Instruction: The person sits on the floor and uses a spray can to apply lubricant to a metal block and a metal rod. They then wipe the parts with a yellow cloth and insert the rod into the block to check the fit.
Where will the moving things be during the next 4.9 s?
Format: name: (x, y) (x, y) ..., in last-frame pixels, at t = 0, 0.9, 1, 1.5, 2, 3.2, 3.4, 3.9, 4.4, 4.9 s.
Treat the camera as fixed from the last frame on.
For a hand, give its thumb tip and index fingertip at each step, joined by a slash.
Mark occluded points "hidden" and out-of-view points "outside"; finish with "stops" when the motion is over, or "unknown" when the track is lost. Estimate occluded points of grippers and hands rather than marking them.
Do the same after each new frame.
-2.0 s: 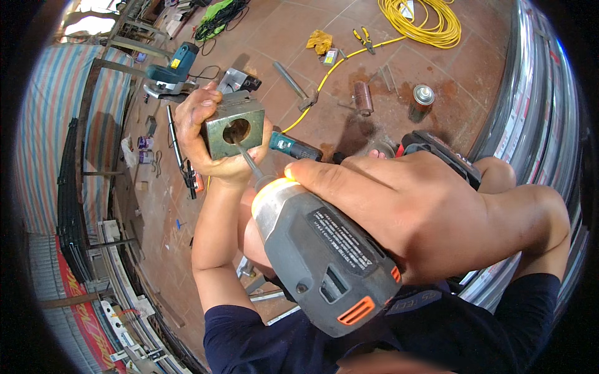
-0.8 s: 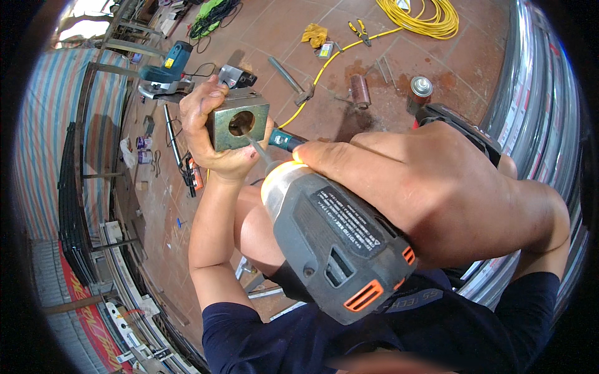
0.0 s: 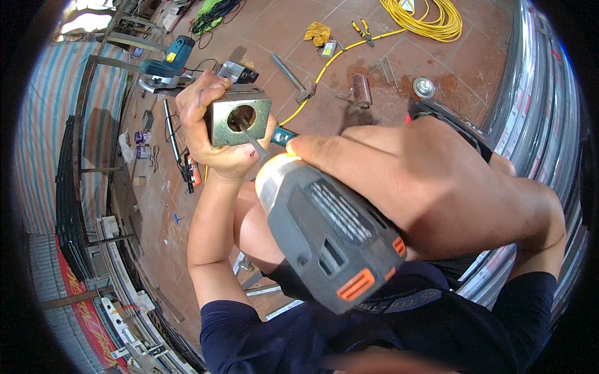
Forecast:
square metal block with round hole: (240, 117) (259, 106) (269, 104) (303, 107) (303, 101) (308, 103) (306, 101) (297, 98) (306, 103) (314, 104)
gray and orange cordless drill: (332, 229) (415, 202) (394, 199) (374, 81) (390, 149) (393, 124) (385, 144) (404, 110) (396, 153) (395, 127)
left hand: (273, 113)/(219, 84) (282, 107)/(243, 72) (290, 114)/(260, 72) (307, 130)/(306, 83) (306, 119)/(299, 75) (314, 117)/(310, 76) (315, 115)/(306, 76) (301, 112)/(293, 73) (309, 113)/(302, 79) (323, 116)/(315, 79)
right hand: (360, 215)/(318, 145) (389, 214)/(360, 126) (397, 208)/(356, 135) (385, 128)/(356, 99) (401, 204)/(361, 131) (405, 165)/(368, 108) (398, 198)/(361, 121) (408, 177)/(372, 113) (385, 205)/(369, 130) (391, 165)/(374, 119)

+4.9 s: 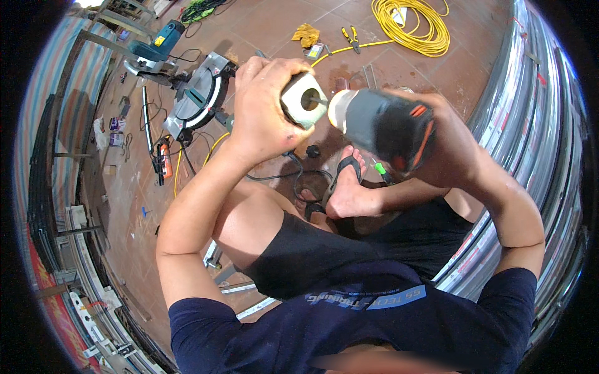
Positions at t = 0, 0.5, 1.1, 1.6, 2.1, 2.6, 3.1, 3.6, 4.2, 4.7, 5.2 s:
square metal block with round hole: (304, 99) (298, 102) (283, 95) (234, 81) (249, 89) (275, 74) (286, 77) (299, 87) (320, 90) (330, 92) (327, 92)
gray and orange cordless drill: (384, 126) (379, 118) (393, 129) (456, 68) (423, 97) (433, 91) stops
green and orange spray can: (402, 93) (402, 93) (402, 93) (402, 93) (402, 93) (396, 65) (407, 61) (397, 95) (371, 112) stops
left hand: (310, 112)/(309, 75) (302, 114)/(299, 79) (290, 104)/(288, 70) (245, 99)/(233, 70) (258, 105)/(253, 83) (280, 90)/(275, 72) (289, 94)/(279, 66) (300, 103)/(295, 75) (316, 104)/(322, 74) (320, 104)/(333, 74) (330, 111)/(327, 86)
right hand: (376, 162)/(365, 117) (380, 159)/(358, 103) (373, 176)/(365, 125) (434, 80)/(442, 70) (424, 107)/(437, 88) (388, 110)/(418, 101) (408, 84)/(416, 78) (382, 102)/(367, 70) (346, 125)/(349, 83) (350, 123)/(351, 85) (353, 118)/(354, 83)

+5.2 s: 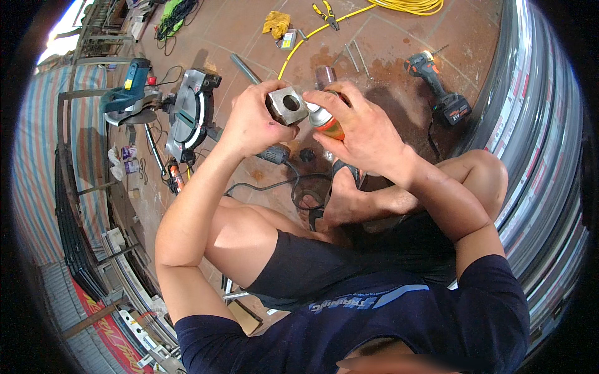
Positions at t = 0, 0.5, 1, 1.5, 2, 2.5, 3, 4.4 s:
square metal block with round hole: (287, 106) (289, 103) (287, 100) (287, 103) (287, 103) (283, 106) (276, 108) (299, 124)
green and orange spray can: (331, 129) (330, 129) (332, 132) (332, 129) (334, 127) (333, 130) (333, 133) (377, 101)
left hand: (294, 130)/(289, 96) (296, 121)/(290, 82) (295, 118)/(289, 78) (282, 107)/(286, 78) (288, 117)/(288, 79) (300, 135)/(299, 86) (295, 130)/(294, 80) (290, 124)/(276, 114)
right hand: (322, 134)/(307, 96) (314, 141)/(307, 91) (320, 143)/(307, 102) (321, 136)/(308, 98) (323, 134)/(310, 95) (321, 141)/(308, 98) (318, 146)/(304, 103) (358, 88)/(378, 47)

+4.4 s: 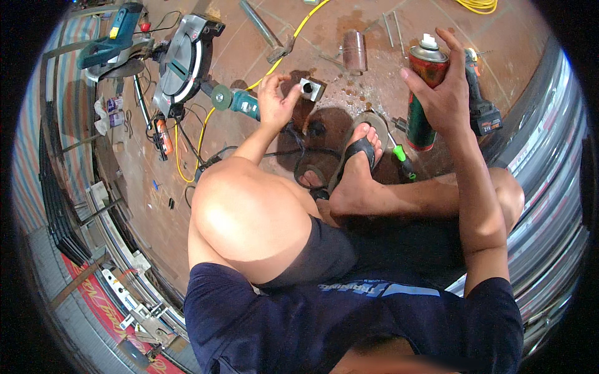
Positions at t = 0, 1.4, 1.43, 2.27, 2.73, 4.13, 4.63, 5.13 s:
green and orange spray can: (424, 93) (479, 104) (479, 105) (409, 103) (425, 87) (426, 94) (424, 94) (421, 98)
short dark metal rod: (401, 124) hidden hidden (379, 40) (384, 36) (371, 24) (360, 36) (355, 30)
left hand: (301, 89)/(287, 75) (389, 133)/(392, 121) (391, 131)/(391, 118) (346, 50)/(343, 68) (343, 36)/(356, 54) (338, 30)/(352, 32) (324, 32)/(345, 37) (312, 19)/(333, 32)
right hand: (405, 71)/(440, 34) (461, 55)/(484, 28) (460, 55)/(481, 28) (378, 100)/(398, 44) (393, 85)/(417, 34) (391, 93)/(419, 39) (391, 96)/(413, 38) (388, 100)/(408, 44)

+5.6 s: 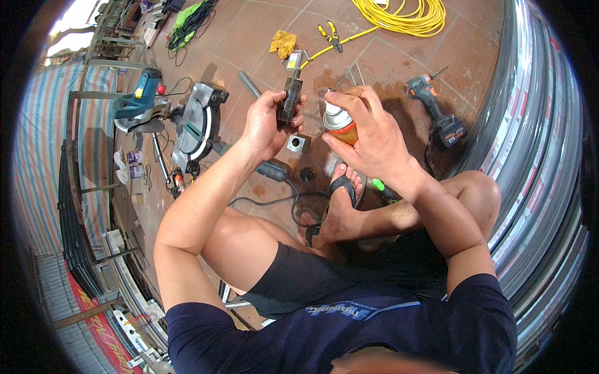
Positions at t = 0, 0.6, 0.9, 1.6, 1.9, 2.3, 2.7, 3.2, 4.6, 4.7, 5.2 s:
green and orange spray can: (343, 129) (344, 130) (347, 127) (354, 122) (392, 99) (387, 97) stops
short dark metal rod: (289, 99) (291, 89) (285, 94) (282, 106) (257, 98) (217, 110) (218, 113) (224, 98) (284, 96) (282, 94) (302, 95)
yellow cloth: (283, 43) (283, 43) (283, 43) (283, 43) (283, 43) (283, 43) (288, 43) (271, 55) (343, 120) (331, 119) (331, 133)
left hand: (280, 91)/(302, 98) (281, 87)/(297, 83) (272, 86)/(293, 81) (279, 91)/(294, 94) (262, 89)/(262, 94) (218, 99)/(223, 104) (218, 107)/(224, 106) (245, 94)/(237, 98) (306, 114)/(296, 105) (304, 105)/(298, 101) (324, 101)/(317, 107)
right hand: (331, 136)/(329, 95) (332, 138)/(330, 97) (335, 135)/(334, 92) (346, 131)/(347, 86) (381, 105)/(399, 65) (329, 75)/(332, 57) (297, 44)/(309, 39) (274, 28)/(279, 36) (351, 89)/(350, 93) (341, 102)/(352, 94) (339, 106)/(337, 115)

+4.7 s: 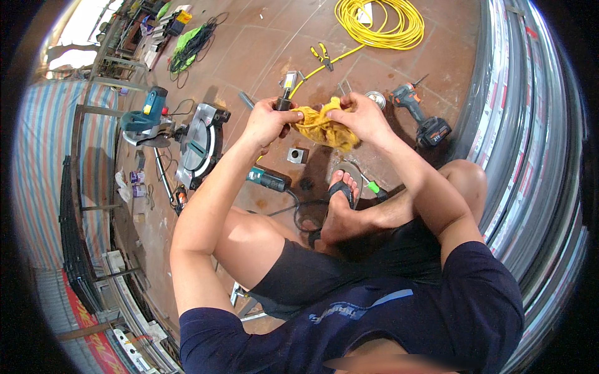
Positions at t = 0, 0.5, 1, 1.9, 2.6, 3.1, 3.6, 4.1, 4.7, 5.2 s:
short dark metal rod: (283, 106) (299, 106) (296, 101) (280, 110) (300, 109) (257, 109) (240, 107) (301, 116) (342, 135) hidden
yellow cloth: (326, 126) (326, 137) (321, 125) (325, 122) (324, 112) (316, 96) (308, 119) (321, 125) (332, 120) (332, 122)
left hand: (302, 114)/(296, 111) (319, 109)/(313, 115) (316, 103)/(309, 107) (298, 110)/(291, 113) (320, 120)/(311, 112) (273, 113)/(268, 109) (259, 98)/(253, 100) (313, 126)/(311, 101) (318, 107)/(314, 85) (333, 111)/(328, 120)
right hand: (333, 110)/(342, 104) (331, 111)/(330, 119) (323, 119)/(326, 121) (332, 106)/(332, 107) (327, 106)/(326, 97) (365, 75)/(356, 75) (328, 118)/(332, 106) (322, 111)/(329, 97) (334, 92)/(319, 102) (328, 105)/(323, 111)

